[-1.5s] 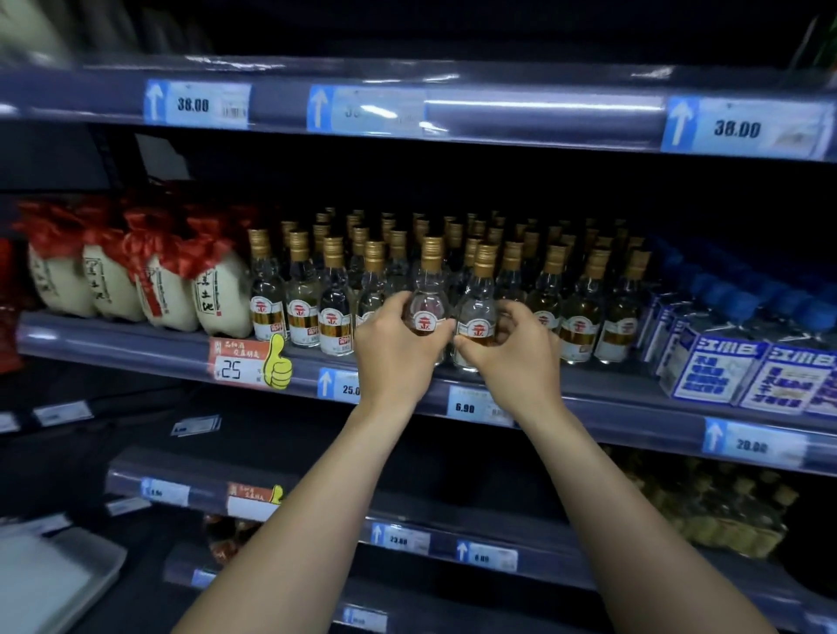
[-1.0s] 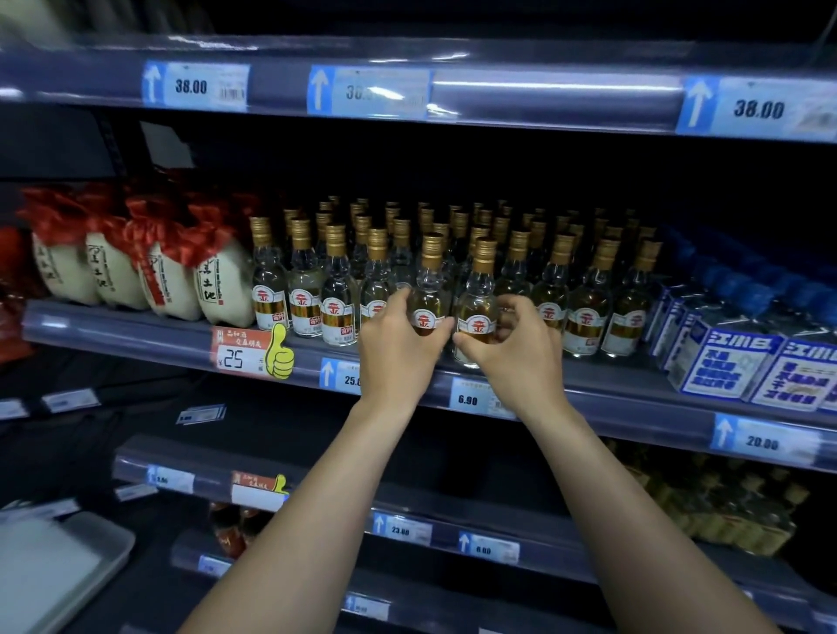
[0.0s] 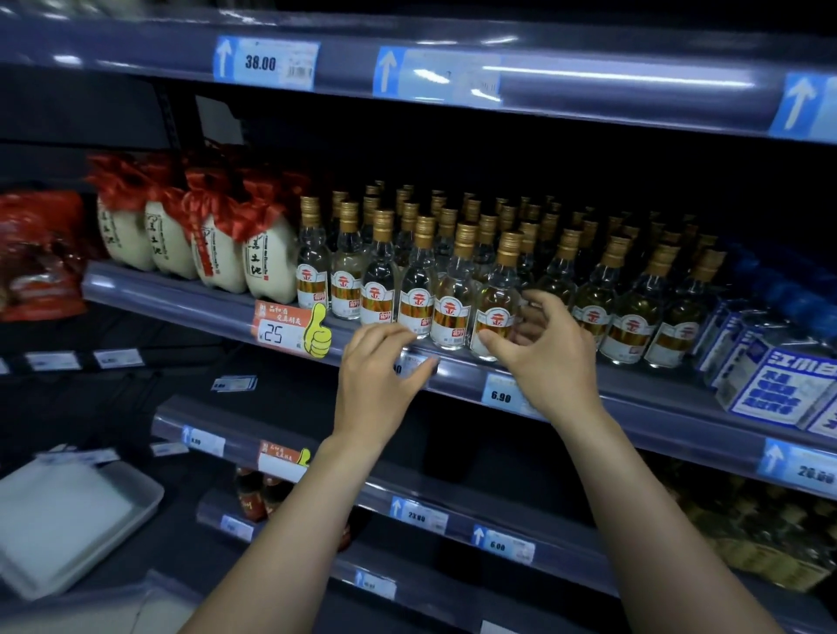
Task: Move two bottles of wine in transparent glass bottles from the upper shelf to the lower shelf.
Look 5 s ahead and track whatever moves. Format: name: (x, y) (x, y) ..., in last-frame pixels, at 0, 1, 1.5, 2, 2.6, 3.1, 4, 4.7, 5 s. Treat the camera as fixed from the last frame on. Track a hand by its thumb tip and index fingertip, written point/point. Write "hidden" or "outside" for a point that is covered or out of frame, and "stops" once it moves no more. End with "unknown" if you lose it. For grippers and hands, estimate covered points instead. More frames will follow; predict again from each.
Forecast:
left hand: (431, 362)/(410, 336) outside unknown
right hand: (481, 329)/(520, 292) outside unknown

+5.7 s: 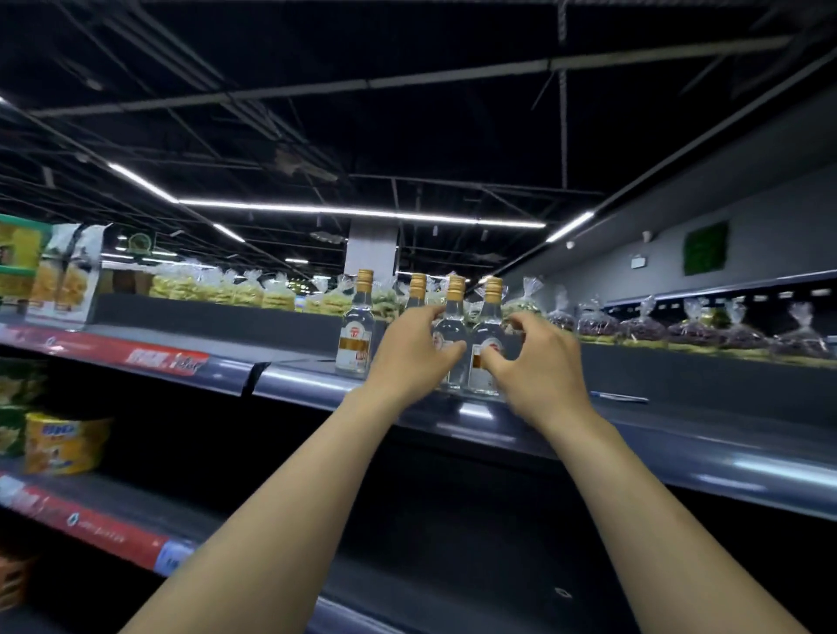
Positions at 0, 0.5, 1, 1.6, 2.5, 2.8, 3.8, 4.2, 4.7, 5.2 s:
small clear gold-capped bottle: (451, 336) (451, 333) (458, 335) (705, 365) hidden hidden hidden hidden hidden hidden
small clear gold-capped bottle: (488, 340) (488, 338) (511, 339) outside hidden hidden hidden hidden hidden hidden
left hand: (464, 341)/(439, 300) (465, 346)/(441, 304) (476, 346)/(450, 299) (761, 400)/(687, 336) unknown
right hand: (488, 344)/(505, 321) (465, 354)/(500, 350) (485, 356)/(520, 339) (793, 414)/outside unknown

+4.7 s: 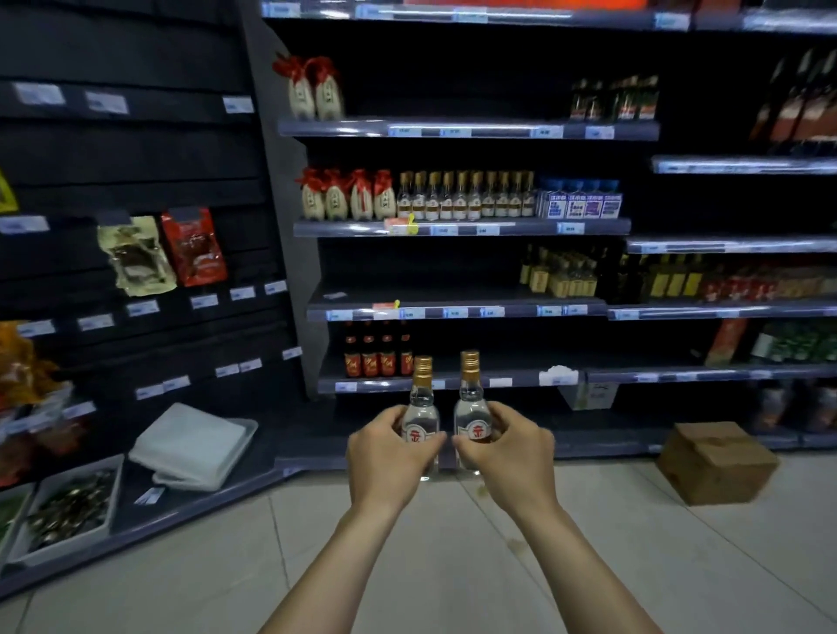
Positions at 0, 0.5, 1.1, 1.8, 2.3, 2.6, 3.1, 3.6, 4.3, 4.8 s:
small clear gold-capped bottle: (420, 420) (502, 285) (498, 225) (503, 186) (494, 200) (495, 199) (489, 199) (489, 199) (489, 199) hidden
small clear gold-capped bottle: (471, 416) (533, 287) (517, 228) (520, 190) (513, 197) (511, 199) (504, 200) (504, 198) (504, 198) hidden
left hand: (449, 434)/(428, 423) (520, 293)/(508, 287) (511, 229)/(501, 226) (514, 190)/(500, 182) (504, 202)/(491, 202) (506, 202)/(486, 197) (491, 215)/(484, 208) (490, 218)/(483, 210) (484, 280)/(471, 272) (462, 404)/(437, 406)
right hand: (453, 440)/(464, 423) (520, 307)/(526, 295) (507, 245)/(514, 232) (510, 200)/(519, 190) (503, 207)/(511, 199) (504, 211)/(512, 199) (498, 212)/(504, 197) (499, 211)/(509, 196) (495, 277)/(493, 270) (464, 385)/(448, 380)

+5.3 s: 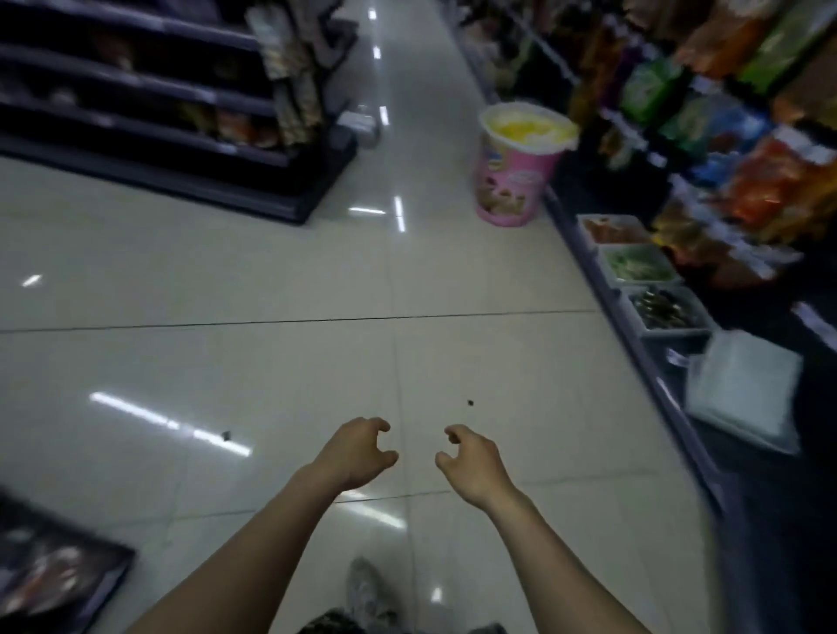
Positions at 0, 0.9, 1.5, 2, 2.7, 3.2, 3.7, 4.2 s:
left hand: (399, 454)/(385, 426) (140, 211)/(127, 211) (46, 127)/(40, 130) (6, 34)/outside outside outside outside outside
right hand: (438, 458)/(448, 434) (159, 200)/(166, 197) (75, 119)/(86, 121) (32, 31)/(42, 30) outside outside outside outside

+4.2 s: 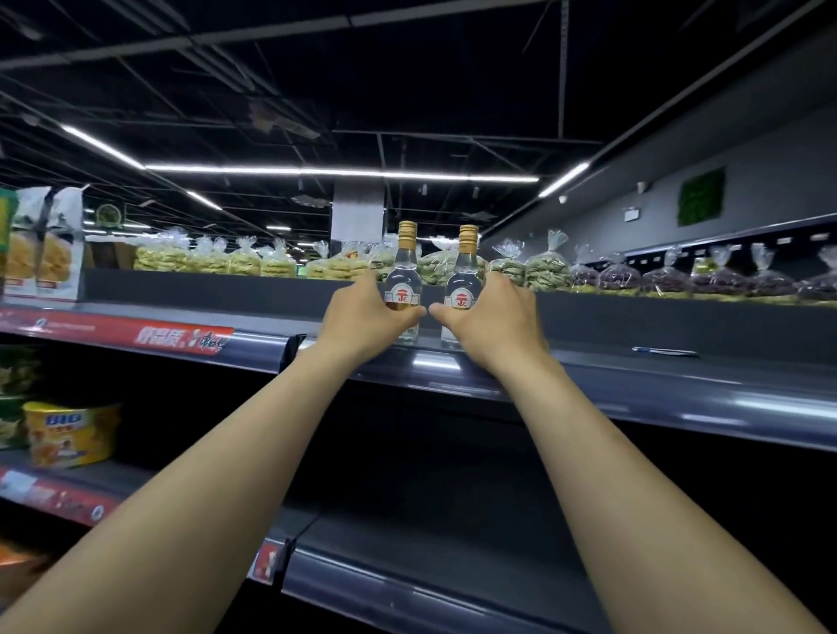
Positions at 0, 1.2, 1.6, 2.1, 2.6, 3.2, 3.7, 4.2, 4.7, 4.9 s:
small clear gold-capped bottle: (403, 286) outside hidden hidden hidden hidden hidden hidden hidden hidden
small clear gold-capped bottle: (462, 289) outside hidden hidden hidden hidden hidden hidden hidden hidden
left hand: (425, 304)/(380, 279) outside unknown
right hand: (429, 302)/(476, 300) outside unknown

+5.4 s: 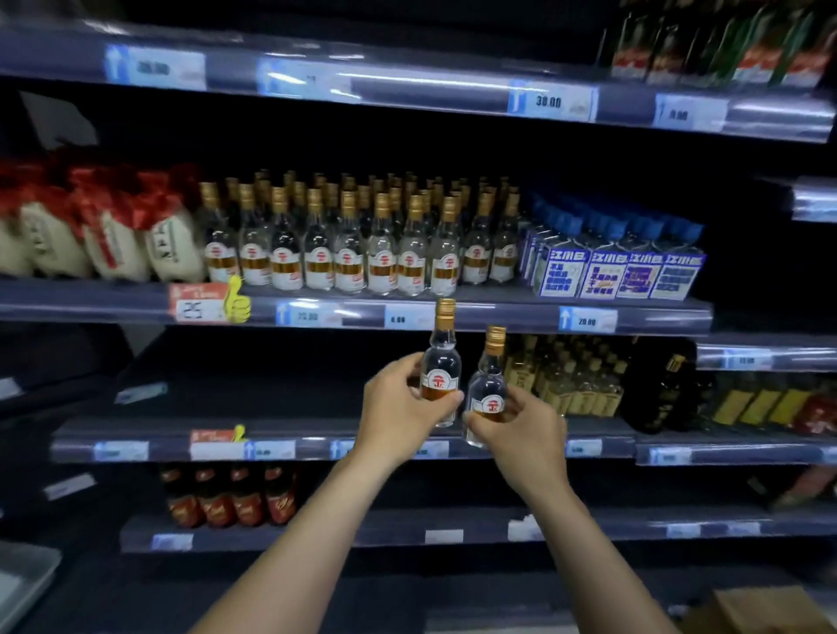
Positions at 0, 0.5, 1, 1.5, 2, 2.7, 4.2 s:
small clear gold-capped bottle: (441, 366) (494, 238) (487, 247) (486, 251) (488, 251) (488, 251) (478, 257)
small clear gold-capped bottle: (487, 391) (533, 248) (526, 248) (515, 252) (518, 253) (517, 253) (510, 259)
left hand: (461, 397)/(447, 363) (512, 259)/(496, 242) (510, 265)/(476, 239) (505, 273)/(466, 243) (495, 278)/(464, 236) (492, 281)/(472, 240) (407, 313)/(397, 293)
right hand: (462, 415)/(479, 402) (506, 273)/(521, 260) (504, 270)/(519, 259) (497, 277)/(517, 257) (502, 279)/(517, 264) (501, 280)/(516, 262) (441, 208)/(455, 186)

